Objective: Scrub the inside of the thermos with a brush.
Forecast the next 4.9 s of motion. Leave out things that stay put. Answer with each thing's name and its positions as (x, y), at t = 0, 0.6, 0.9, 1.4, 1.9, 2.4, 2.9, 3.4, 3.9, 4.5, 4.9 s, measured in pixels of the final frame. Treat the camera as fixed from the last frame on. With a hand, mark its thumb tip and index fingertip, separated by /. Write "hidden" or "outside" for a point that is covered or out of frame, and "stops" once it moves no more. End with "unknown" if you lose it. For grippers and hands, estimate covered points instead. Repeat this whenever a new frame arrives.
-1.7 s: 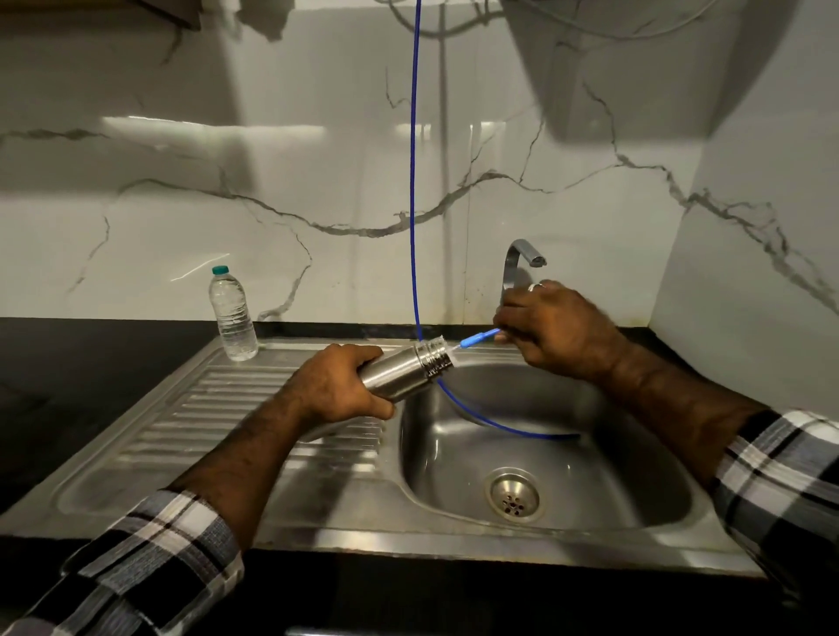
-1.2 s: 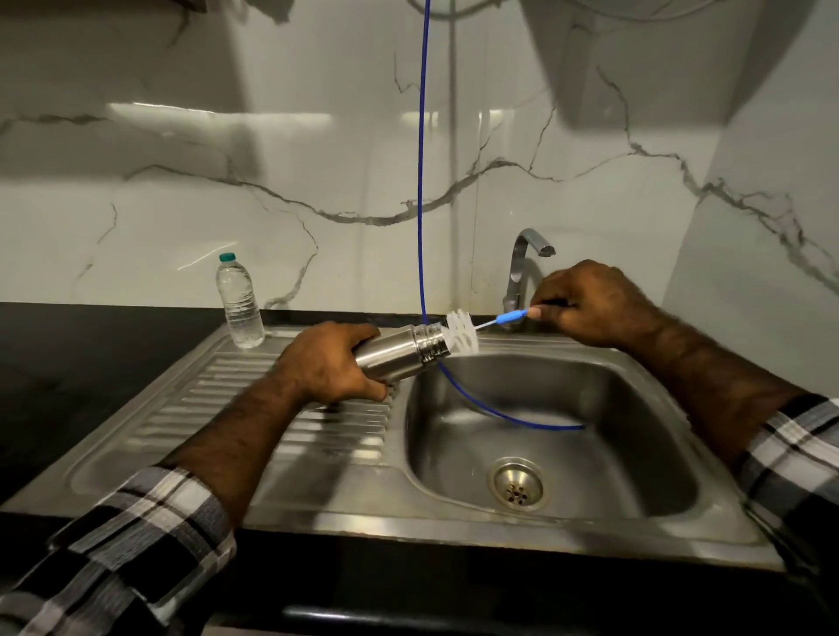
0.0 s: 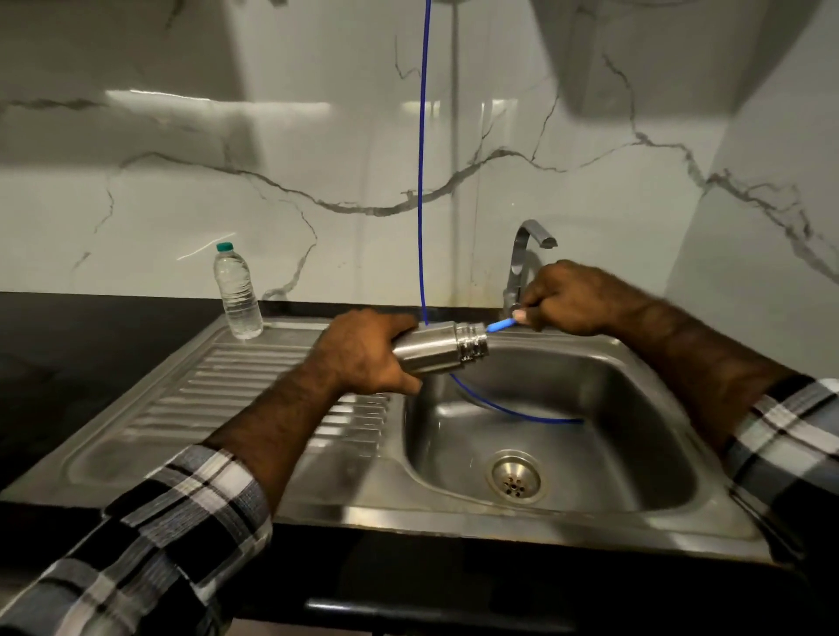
stainless steel thermos: (412, 351) (404, 347) (382, 335) (399, 344) (403, 343) (385, 340) (378, 335) (392, 336) (386, 329) (382, 333) (380, 344)
blue and white bottle brush: (493, 328) (487, 325) (506, 303) (483, 333) (483, 319) (495, 307) (490, 306) (477, 310) (466, 301) (459, 307) (481, 321)
left hand: (422, 382)/(416, 334) (417, 382)/(410, 336) (401, 366)/(394, 321) (409, 376)/(404, 331) (411, 376)/(412, 325) (401, 373)/(394, 326) (395, 369)/(392, 322) (401, 369)/(394, 330) (399, 365)/(388, 327) (398, 363)/(382, 327) (392, 375)/(387, 328)
right hand: (515, 314)/(539, 331) (518, 314)/(525, 321) (558, 291)/(564, 295) (508, 336)/(515, 349) (519, 309)/(514, 306) (539, 289)/(537, 287) (539, 286)/(559, 305) (515, 296)/(533, 302) (506, 288)/(515, 289) (493, 280)/(511, 289) (532, 300)/(558, 318)

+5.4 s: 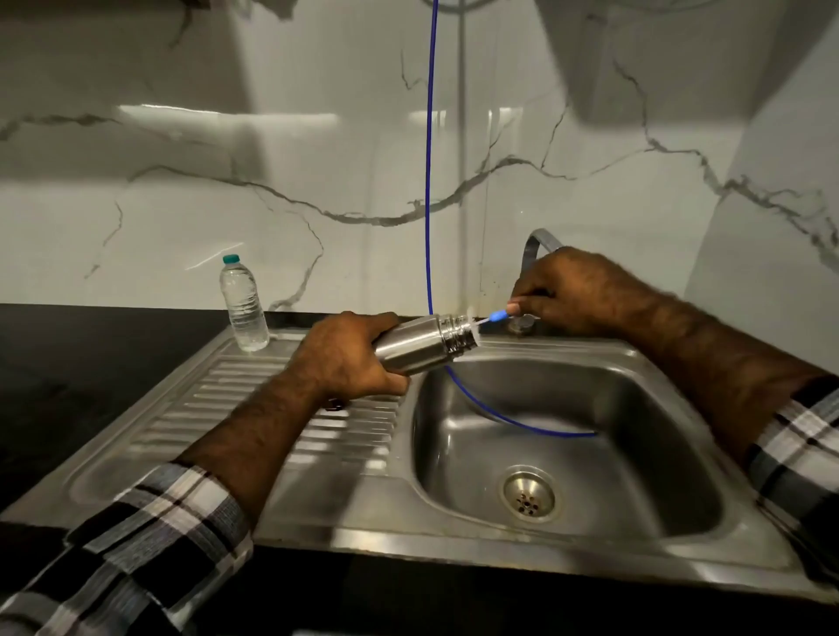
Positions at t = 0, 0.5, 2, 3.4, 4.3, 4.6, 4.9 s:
stainless steel thermos: (400, 350) (370, 359) (338, 366) (354, 365) (347, 364) (338, 376) (336, 354)
blue and white bottle brush: (484, 323) (505, 316) (512, 362) (528, 346) (526, 343) (563, 289) (558, 322)
left hand: (411, 382)/(404, 330) (381, 392)/(373, 344) (349, 396)/(349, 342) (364, 397)/(361, 350) (357, 397)/(356, 347) (349, 412)/(342, 371) (355, 383)/(346, 342)
right hand: (510, 304)/(514, 306) (529, 298)/(533, 306) (570, 365)/(570, 379) (569, 339)/(581, 362) (575, 342)/(596, 359) (640, 266)/(627, 263) (596, 306)/(585, 297)

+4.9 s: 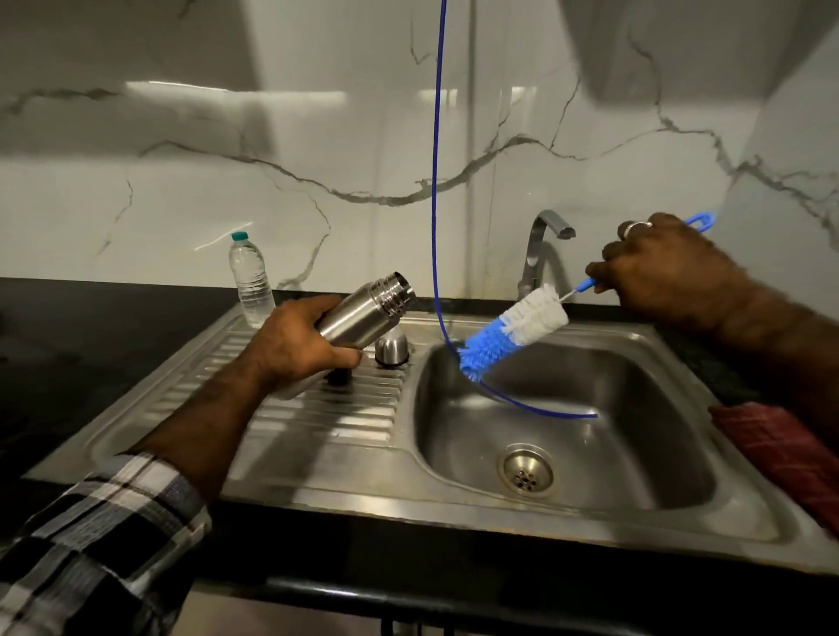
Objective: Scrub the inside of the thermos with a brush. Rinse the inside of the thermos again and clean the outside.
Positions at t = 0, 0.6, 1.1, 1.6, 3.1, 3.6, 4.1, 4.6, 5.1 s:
stainless steel thermos: (342, 330) (331, 321) (279, 281) (264, 286) (559, 364) (590, 380) (592, 379) (567, 364) (560, 370)
blue and white bottle brush: (560, 302) (534, 311) (382, 252) (348, 287) (359, 290) stops
left hand: (361, 359)/(352, 319) (355, 343)/(339, 305) (310, 289)/(284, 267) (287, 291)/(258, 273) (472, 322)/(462, 323) (473, 336)/(467, 335) (474, 333)/(468, 333) (470, 330)/(465, 330) (478, 330)/(472, 330)
right hand: (598, 287)/(589, 278) (564, 297)/(573, 295) (405, 251)/(413, 244) (380, 286)/(380, 277) (523, 341)/(540, 319) (532, 391)/(528, 355) (525, 398)/(518, 372) (512, 401)/(513, 387) (525, 380)/(530, 343)

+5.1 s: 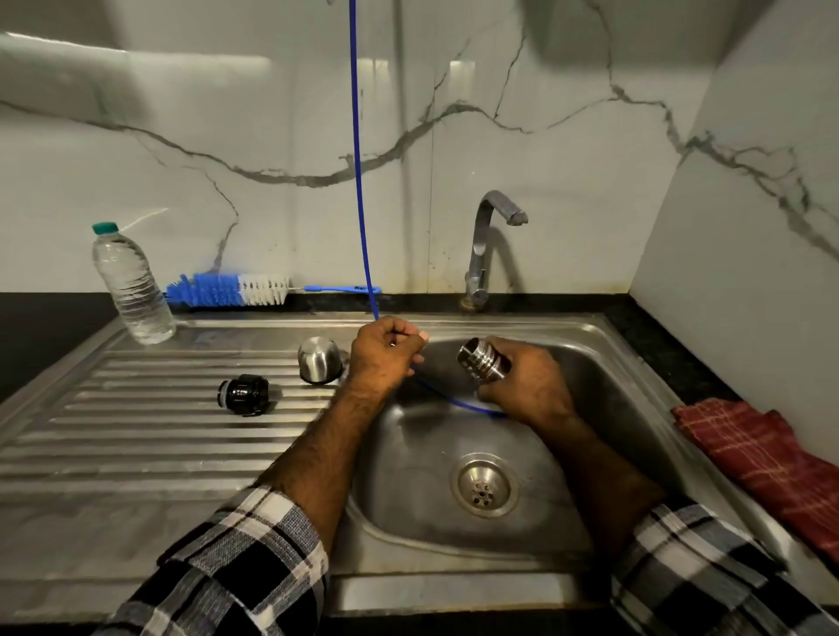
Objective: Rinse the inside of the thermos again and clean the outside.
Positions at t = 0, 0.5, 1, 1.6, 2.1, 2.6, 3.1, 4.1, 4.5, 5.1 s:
stainless steel thermos: (514, 378) (501, 397) (492, 387) (487, 385) (486, 382) (487, 382) (484, 385) (489, 339) (492, 401) (492, 370)
left hand: (420, 336)/(413, 336) (489, 271)/(484, 264) (447, 287)/(447, 295) (419, 319)/(419, 328) (430, 320)/(430, 327) (427, 321)/(427, 326) (424, 318)/(424, 323) (419, 317)/(419, 323) stops
right hand: (476, 392)/(479, 348) (478, 375)/(495, 347) (473, 362)/(492, 336) (467, 363)/(483, 335) (469, 356)/(490, 329) (467, 358)/(488, 330) (466, 359)/(491, 330) (477, 314)/(504, 286) (466, 352)/(481, 326) (473, 335)/(491, 313)

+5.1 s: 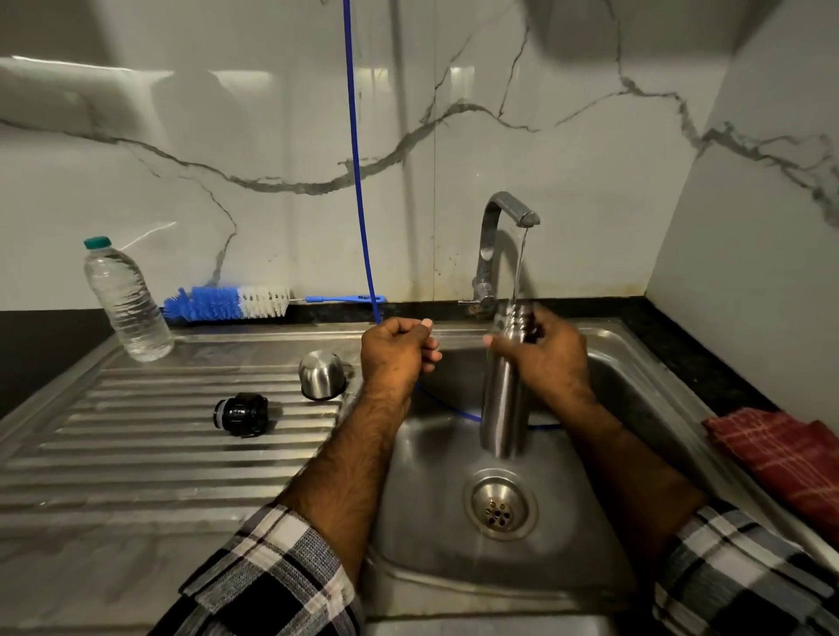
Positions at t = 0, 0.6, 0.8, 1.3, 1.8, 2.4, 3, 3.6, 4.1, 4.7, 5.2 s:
stainless steel thermos: (507, 380) (500, 371) (505, 373) (505, 378) (494, 414) (493, 376) (481, 365) (478, 352) (469, 354) (466, 345) (457, 332)
left hand: (425, 322)/(425, 330) (425, 321)/(425, 328) (425, 321)/(425, 329) (426, 323)/(428, 329) (422, 323)/(423, 330) (401, 313)/(406, 327) (437, 322)/(410, 338) (430, 309)/(411, 331) (434, 304)/(423, 330) (414, 302)/(412, 324) (385, 314)/(388, 329)
right hand: (486, 343)/(505, 319) (485, 334)/(506, 314) (487, 335)/(510, 312) (489, 339)/(510, 316) (480, 357)/(504, 335) (504, 362)/(497, 383) (519, 339)/(516, 357) (527, 339)/(524, 361) (476, 325)/(476, 345) (476, 322)/(477, 339) (533, 291)/(516, 308)

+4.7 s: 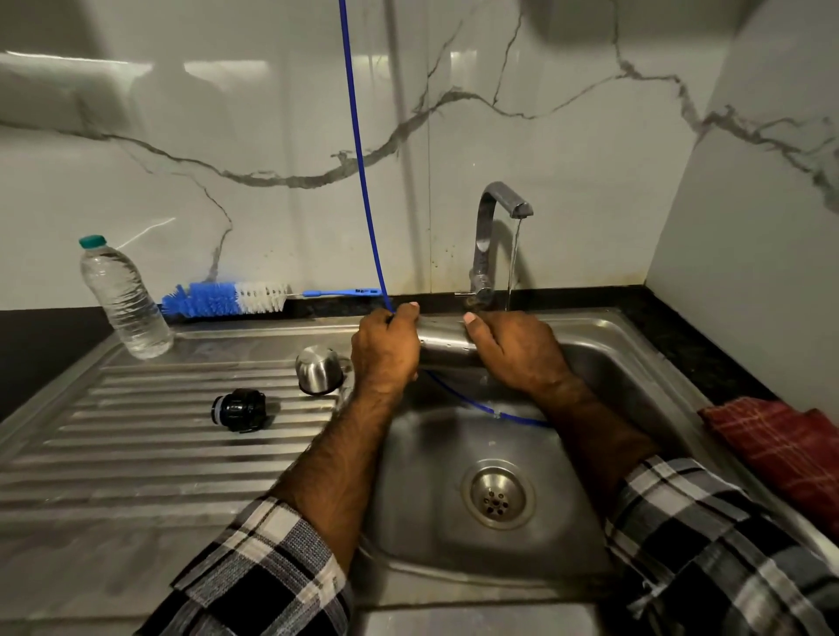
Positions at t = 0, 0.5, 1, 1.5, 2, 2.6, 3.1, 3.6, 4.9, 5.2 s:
stainless steel thermos: (460, 338) (452, 325) (460, 328) (465, 327) (462, 332) (452, 351) (455, 335) (475, 331) (470, 336) (492, 332)
left hand: (408, 297)/(406, 318) (378, 309)/(383, 324) (388, 294)/(383, 315) (405, 294)/(393, 310) (391, 299)/(393, 318) (407, 302)/(402, 325) (399, 310)/(398, 324) (418, 316)/(417, 337) (419, 359)/(442, 381) (440, 312)/(420, 322)
right hand: (469, 315)/(471, 332) (527, 282)/(511, 300) (513, 296)/(504, 319) (511, 309)/(508, 331) (430, 318)/(429, 311) (451, 320)/(456, 346) (473, 292)/(485, 306) (512, 287)/(520, 305) (503, 271)/(497, 290) (537, 288)/(535, 315)

